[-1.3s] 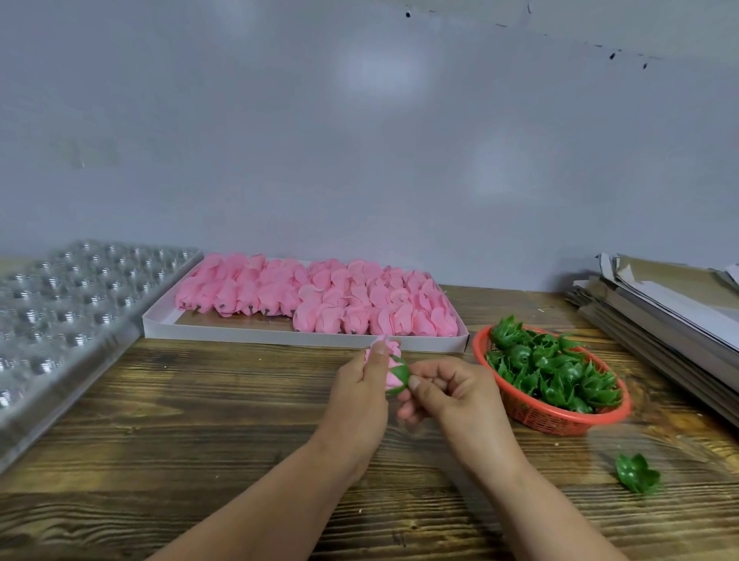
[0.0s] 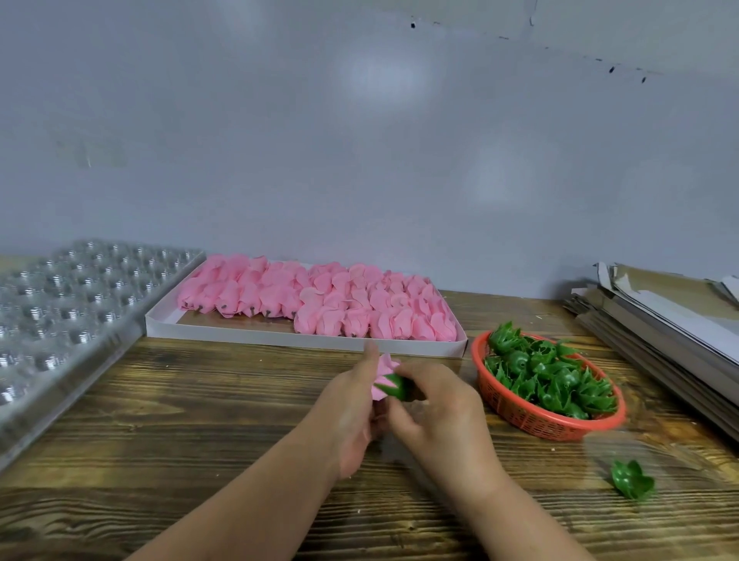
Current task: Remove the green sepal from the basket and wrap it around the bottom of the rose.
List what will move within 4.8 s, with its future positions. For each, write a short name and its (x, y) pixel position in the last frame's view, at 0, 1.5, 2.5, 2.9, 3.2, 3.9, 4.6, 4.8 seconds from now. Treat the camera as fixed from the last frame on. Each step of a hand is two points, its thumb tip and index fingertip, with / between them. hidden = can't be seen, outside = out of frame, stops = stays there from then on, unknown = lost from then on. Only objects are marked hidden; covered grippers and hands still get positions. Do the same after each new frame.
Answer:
pink rose: (383, 375) (374, 367) (374, 367) (372, 369) (376, 367) (363, 368) (368, 371) (361, 367)
green plastic sepal: (396, 386) hidden (401, 393) (395, 393) (407, 390) (385, 385) (388, 400) (383, 387)
left hand: (376, 338)/(409, 368) (415, 362)/(430, 369) (420, 363)/(436, 369) (407, 351)/(427, 365) (418, 359)/(436, 371) (381, 335)/(406, 357) (404, 356)/(413, 379) (392, 336)/(402, 370)
right hand: (393, 397)/(385, 376) (367, 404)/(375, 403) (376, 408)/(381, 417) (370, 410)/(364, 384) (372, 404)/(374, 408) (371, 400)/(363, 376) (379, 387)/(371, 397) (361, 405)/(361, 389)

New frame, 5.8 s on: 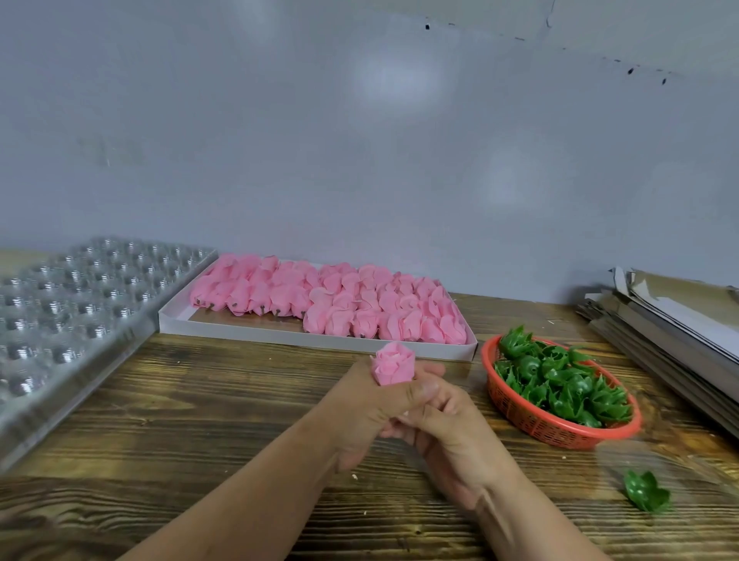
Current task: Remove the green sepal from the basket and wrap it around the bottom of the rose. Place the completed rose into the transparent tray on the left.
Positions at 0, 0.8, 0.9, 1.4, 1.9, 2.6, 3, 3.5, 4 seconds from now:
pink rose: (394, 364) (418, 387) (426, 399) (433, 415) (420, 393) (412, 386) (408, 382) (409, 387) (409, 380)
left hand: (437, 389)/(446, 375) (448, 414)/(453, 385) (458, 430)/(455, 397) (464, 449)/(460, 412) (449, 425)/(445, 400) (448, 408)/(444, 392) (438, 408)/(439, 400) (447, 412)/(443, 386) (433, 398)/(429, 382)
right hand: (382, 413)/(376, 388) (436, 369)/(429, 365) (437, 379)/(424, 370) (424, 382)/(424, 390) (421, 381)/(431, 372) (401, 395)/(406, 381) (415, 402)/(404, 377) (422, 375)/(424, 382) (421, 378)/(421, 395)

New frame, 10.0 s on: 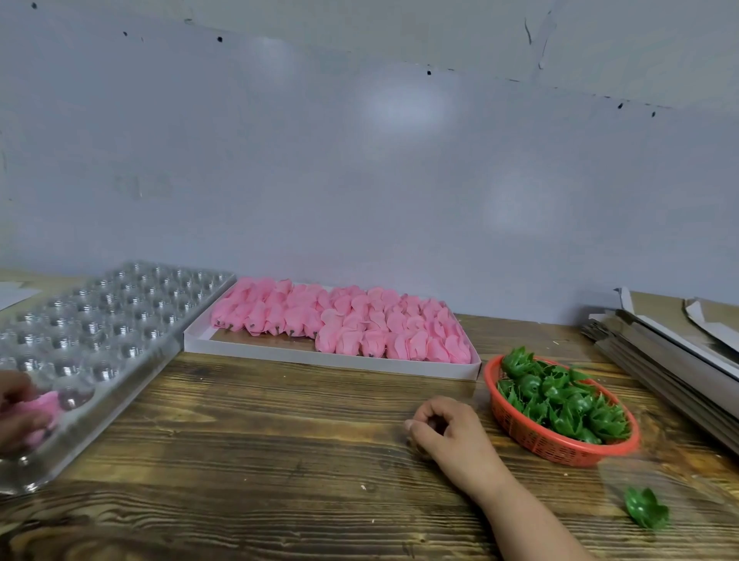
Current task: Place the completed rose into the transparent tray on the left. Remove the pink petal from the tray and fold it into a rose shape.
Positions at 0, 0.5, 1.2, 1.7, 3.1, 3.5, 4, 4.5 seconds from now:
pink rose: (327, 339) (327, 339) (327, 339) (337, 336) (393, 369) (402, 387) (410, 382) (400, 394)
right hand: (403, 424)/(416, 436) (402, 423)/(414, 434) (403, 420)/(414, 433) (402, 421)/(413, 432) (410, 413)/(413, 407) (401, 413)/(407, 392) (414, 399)/(417, 391) (406, 398)/(396, 406)

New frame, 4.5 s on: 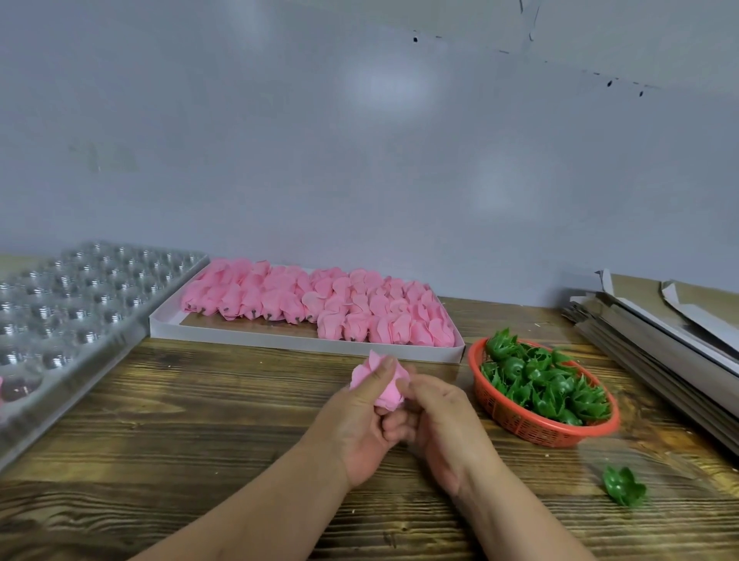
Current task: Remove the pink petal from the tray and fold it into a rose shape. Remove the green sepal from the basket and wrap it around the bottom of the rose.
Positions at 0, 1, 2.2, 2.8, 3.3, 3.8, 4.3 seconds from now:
left hand: (404, 361)/(418, 369) (406, 363)/(415, 360) (415, 373)/(433, 380) (398, 358)/(417, 390) (392, 362)/(397, 384) stops
right hand: (388, 384)/(377, 393) (375, 404)/(381, 400) (378, 408)/(386, 421) (373, 399)/(376, 422) (510, 367)/(525, 406) (504, 375)/(518, 405) (541, 360)/(535, 381)

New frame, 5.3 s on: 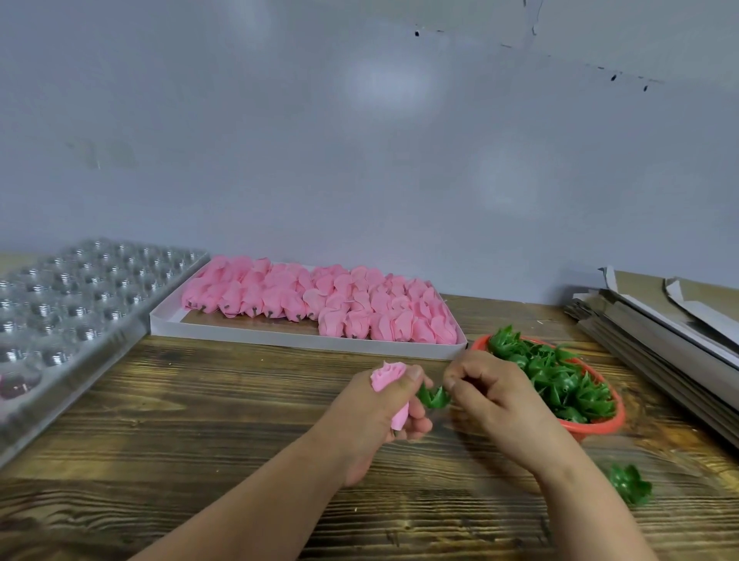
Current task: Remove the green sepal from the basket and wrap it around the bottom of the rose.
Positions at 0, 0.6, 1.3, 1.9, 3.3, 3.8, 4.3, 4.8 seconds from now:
pink rose: (393, 392) (374, 381) (354, 371) (369, 373) (387, 372) (373, 380) stops
green plastic sepal: (433, 397) (413, 366) (400, 391) (389, 393) (398, 386) (390, 392) (386, 386) (386, 387)
left hand: (418, 368)/(433, 383) (402, 360)/(409, 368) (338, 324)/(366, 351) (375, 334)/(397, 369) (381, 340)/(405, 370) (380, 356)/(390, 371) (377, 357)/(386, 369) (377, 368)/(383, 369)
right hand: (446, 381)/(449, 398) (417, 383)/(417, 363) (398, 404)/(403, 387) (382, 410)/(383, 394) (395, 394)/(395, 395) (387, 402)/(394, 384) (397, 397)/(396, 383) (381, 400)/(386, 388)

